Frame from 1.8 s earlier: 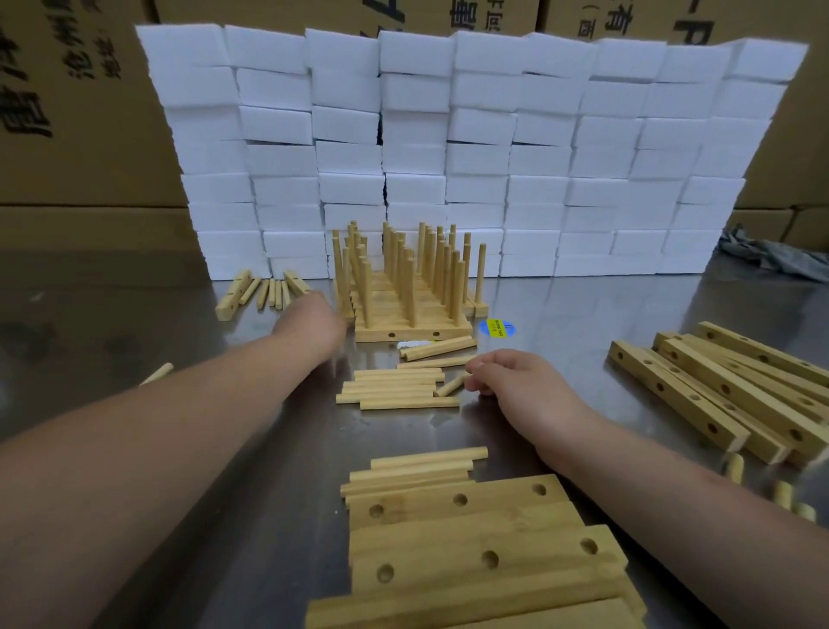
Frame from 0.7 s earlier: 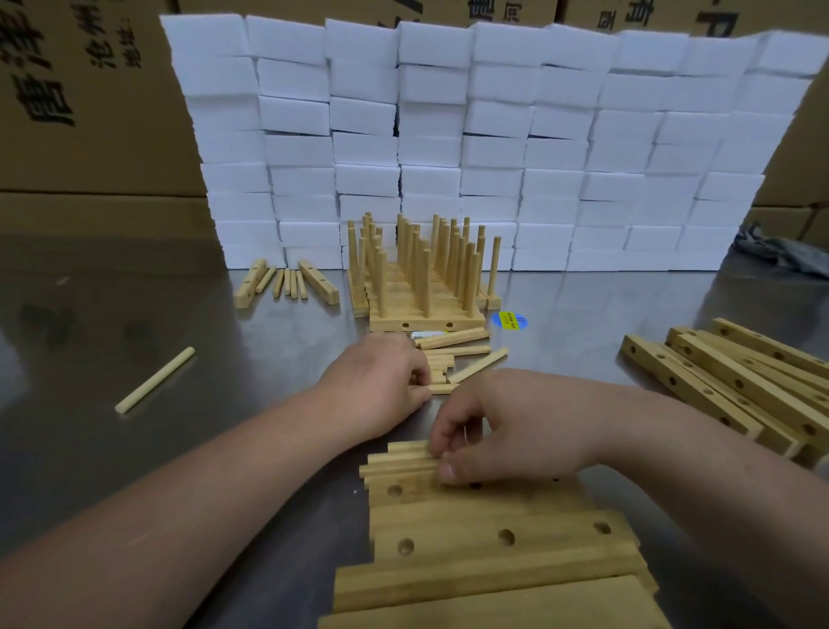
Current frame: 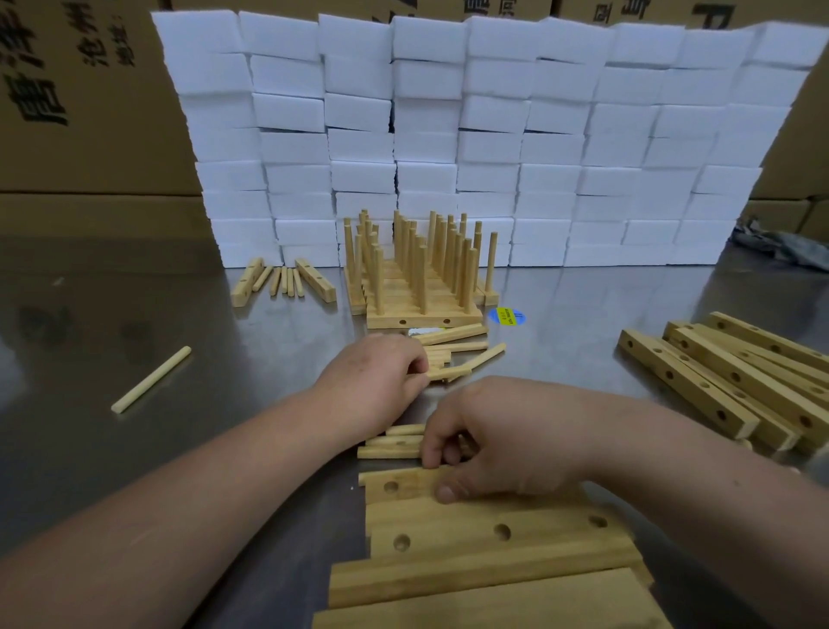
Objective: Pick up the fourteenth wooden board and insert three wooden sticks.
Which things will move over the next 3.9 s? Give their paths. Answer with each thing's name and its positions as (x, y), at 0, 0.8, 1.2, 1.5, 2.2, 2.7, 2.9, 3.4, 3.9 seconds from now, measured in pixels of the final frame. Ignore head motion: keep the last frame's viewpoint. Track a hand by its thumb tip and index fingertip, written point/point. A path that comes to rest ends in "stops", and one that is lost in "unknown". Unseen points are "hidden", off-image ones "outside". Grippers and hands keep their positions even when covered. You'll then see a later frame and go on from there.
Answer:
wooden board with three holes: (466, 482) (468, 482) (491, 395) (518, 371) (514, 375) (517, 376) stops
round wooden stick: (434, 375) (430, 363) (410, 330) (415, 316) (423, 329) (421, 332) (421, 330) (424, 328) (432, 328)
left hand: (431, 369)/(427, 369) (423, 358)/(421, 359) (405, 327)/(409, 333) (400, 318)/(406, 317) (419, 329)/(435, 315) (427, 331)/(437, 324) (424, 329)/(428, 328) (427, 321)/(434, 330) (428, 311)/(439, 345)
right hand: (419, 489)/(410, 464) (419, 490)/(427, 474) (443, 353)/(471, 364) (463, 328)/(472, 308) (468, 317)/(454, 331) (473, 317)/(452, 324) (471, 315)/(446, 289) (476, 316)/(453, 289) (479, 317)/(453, 283)

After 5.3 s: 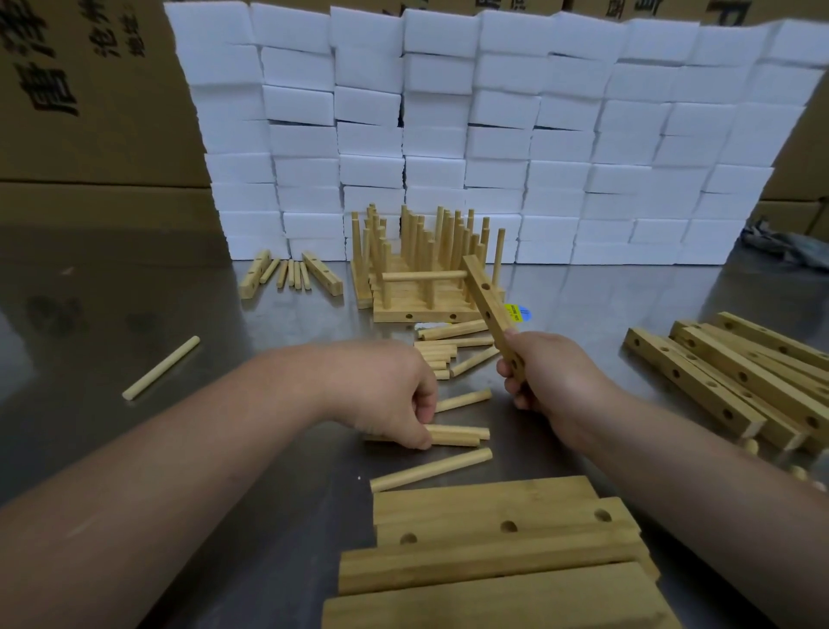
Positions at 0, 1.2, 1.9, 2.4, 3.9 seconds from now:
wooden board with three holes: (496, 319) (489, 321) (483, 311) (484, 305) (514, 321)
round wooden stick: (424, 275) (413, 272) (400, 270) (399, 280) (466, 258)
round wooden stick: (434, 432) (438, 326) (441, 319) (443, 318) (473, 291)
left hand: (437, 442)/(427, 427) (430, 328)/(450, 305) (437, 315)/(441, 311) (438, 313)/(447, 300) (451, 390)/(443, 393)
right hand: (503, 329)/(491, 351) (496, 322)/(470, 318) (494, 309)/(459, 302) (492, 308)/(469, 298) (525, 321)/(506, 340)

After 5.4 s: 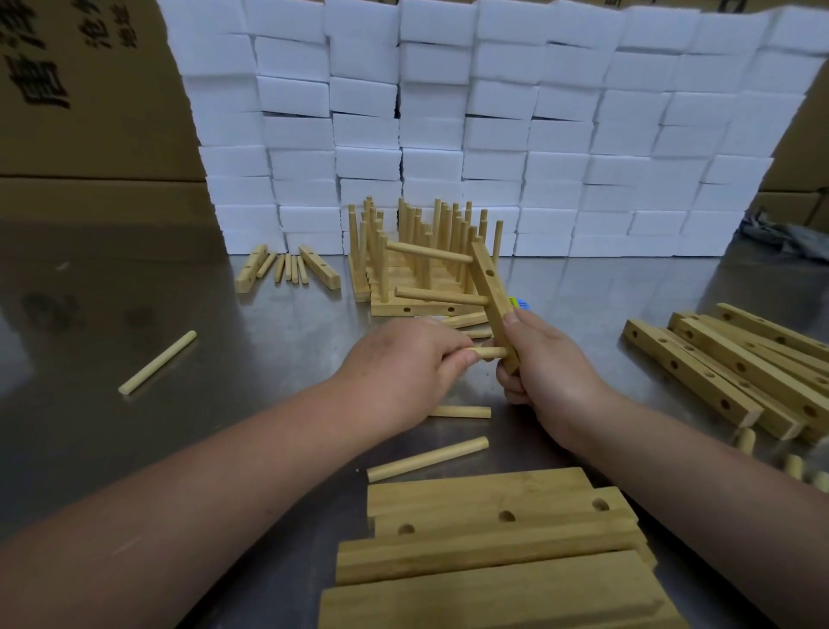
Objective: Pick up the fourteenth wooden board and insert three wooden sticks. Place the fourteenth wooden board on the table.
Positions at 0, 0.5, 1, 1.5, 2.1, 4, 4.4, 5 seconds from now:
wooden board with three holes: (495, 303) (491, 308) (504, 304) (481, 300) (331, 264) hidden (341, 278) (348, 280)
round wooden stick: (429, 252) (427, 252) (498, 208) (504, 190) (326, 167) hidden (307, 233) (346, 227)
round wooden stick: (442, 296) (440, 294) (503, 228) (513, 227) (333, 200) hidden (310, 247) (345, 240)
round wooden stick: (469, 354) (472, 352) (507, 252) (528, 268) (336, 233) hidden (312, 263) (346, 253)
left hand: (476, 343)/(467, 364) (484, 315)/(468, 342) (467, 305)/(489, 328) (486, 311)/(490, 328) (326, 265)/(339, 280) unknown
right hand: (502, 313)/(486, 337) (497, 317)/(484, 330) (502, 288)/(452, 312) (472, 305)/(440, 314) (518, 301)/(494, 308) (500, 312)/(473, 331) stops

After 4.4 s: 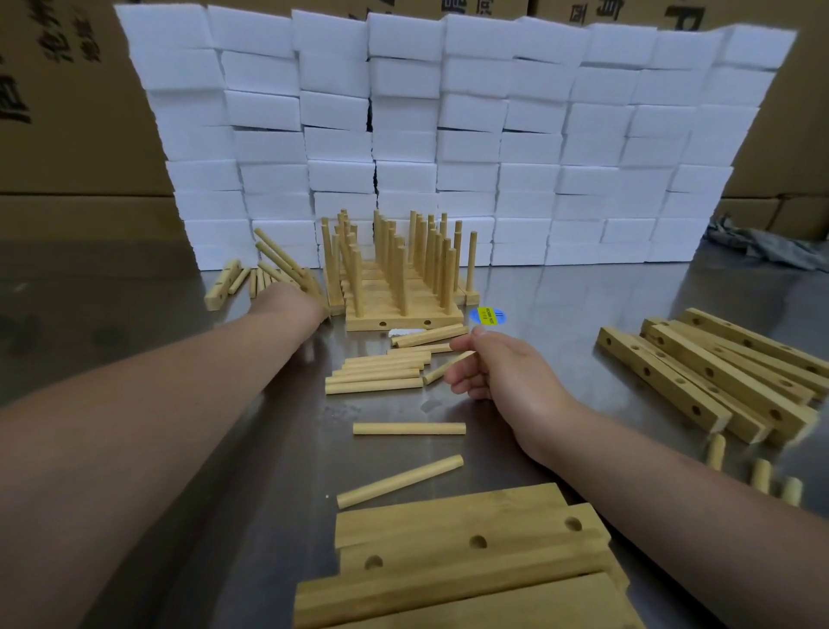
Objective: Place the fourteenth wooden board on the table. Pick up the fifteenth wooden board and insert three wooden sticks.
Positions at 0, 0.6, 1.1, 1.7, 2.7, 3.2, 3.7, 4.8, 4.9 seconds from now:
wooden board with three holes: (479, 607) (479, 607) (479, 607) (479, 607) (479, 607) hidden hidden (457, 387) (467, 359)
round wooden stick: (277, 249) (318, 242) (311, 243) (311, 243) (311, 243) (311, 243) (311, 243) hidden hidden
round wooden stick: (281, 262) (317, 255) (312, 255) (312, 255) (312, 255) (312, 255) (312, 255) hidden hidden
round wooden stick: (284, 279) (318, 268) (314, 269) (314, 269) (314, 269) (314, 269) (314, 269) hidden hidden
round wooden stick: (374, 385) (374, 385) (388, 384) (404, 382) (407, 354) (407, 354) (407, 352) (383, 272) (394, 261)
wooden board with three holes: (452, 578) (452, 578) (452, 578) (452, 578) (452, 578) hidden hidden (409, 411) (422, 403)
wooden board with three holes: hidden hidden hidden hidden hidden hidden (434, 531) (467, 508) (467, 508)
wooden board with three holes: hidden hidden hidden hidden hidden hidden (454, 566) (487, 553) (487, 553)
left hand: (305, 304)/(298, 312) (329, 301)/(314, 299) (422, 362)/(427, 366) (413, 374)/(405, 379) (408, 352)/(404, 360) (406, 349)/(406, 357) (405, 347)/(405, 355) (380, 273)/(395, 265) (389, 263)/(407, 254)
right hand: (472, 326)/(445, 346) (469, 326)/(445, 347) (456, 336)/(440, 350) (443, 356)/(431, 372) (387, 583)/(356, 531) unknown

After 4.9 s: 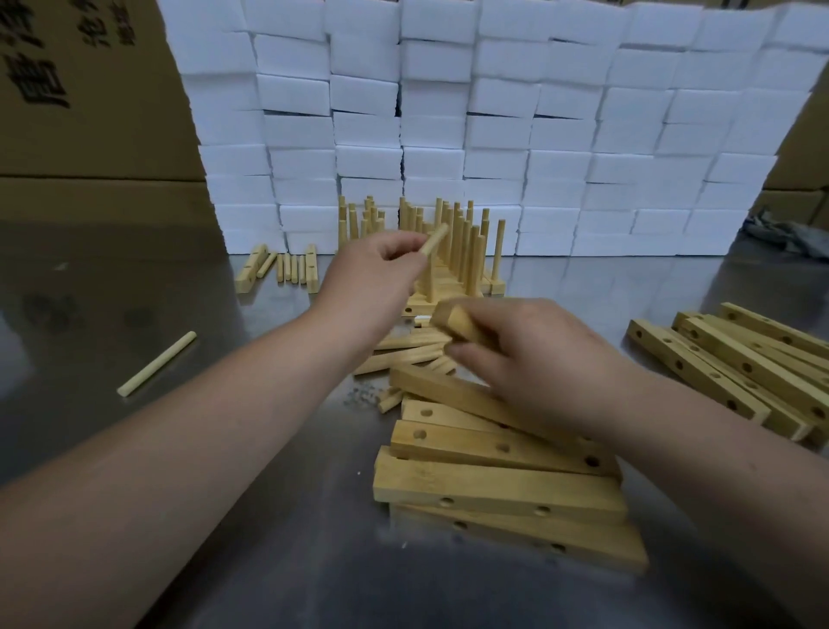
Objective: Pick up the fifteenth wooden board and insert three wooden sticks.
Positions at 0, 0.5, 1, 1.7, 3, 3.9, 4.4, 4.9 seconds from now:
wooden board with three holes: (499, 345) (548, 303) (543, 311) (545, 326) (508, 251) (524, 252) (513, 249) (507, 249)
round wooden stick: (429, 245) (497, 244) (478, 237) (478, 254) (428, 194) (453, 196) (434, 193) (424, 198)
round wooden stick: hidden hidden hidden hidden (401, 340) (434, 254) (452, 250) (453, 250)
left hand: (422, 247)/(441, 238) (485, 235)/(512, 230) (474, 227)/(491, 218) (478, 244)/(498, 267) (389, 332)/(400, 319) (417, 250)/(431, 264) (436, 247)/(455, 254) (435, 242)/(452, 245)
right hand: (432, 344)/(430, 344) (544, 215)/(505, 239) (521, 223)/(487, 215) (502, 244)/(468, 239) (526, 259)/(504, 249) (536, 266)/(517, 235) (525, 263)/(507, 230) (519, 264)/(502, 225)

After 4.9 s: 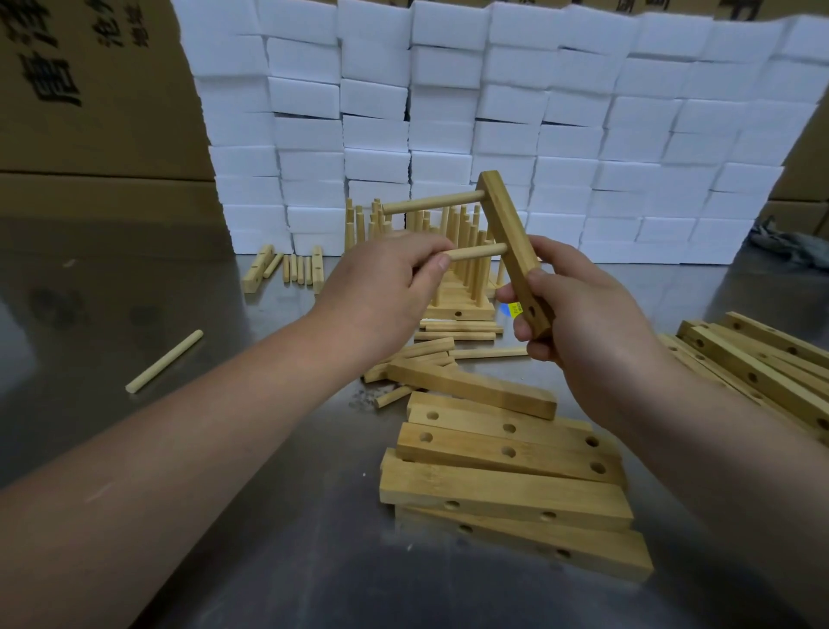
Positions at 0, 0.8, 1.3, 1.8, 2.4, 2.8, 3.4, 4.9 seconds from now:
wooden board with three holes: (516, 254) (537, 277) (533, 285) (511, 285) (508, 283) (510, 278) (502, 279) (542, 282)
round wooden stick: (434, 202) (478, 210) (497, 209) (455, 213) (442, 215) (438, 213) (423, 219) (490, 213)
round wooden stick: (461, 254) (484, 247) (492, 239) (423, 211) (454, 278) (459, 276) (453, 275) (490, 257)
round wooden stick: (417, 349) (417, 349) (417, 349) (417, 349) (417, 349) (417, 349) (417, 349) (440, 312)
left hand: (445, 246)/(460, 250) (399, 322)/(398, 338) (422, 244)/(417, 228) (400, 186)/(425, 191) (448, 270)/(466, 256) (455, 268)/(471, 258) (462, 267)/(470, 260) (434, 313)/(430, 320)
right hand: (527, 269)/(511, 230) (543, 286)/(525, 274) (534, 292)/(508, 285) (511, 297)/(494, 285) (510, 299)/(493, 278) (517, 295)/(502, 269) (510, 299)/(492, 263) (541, 296)/(531, 281)

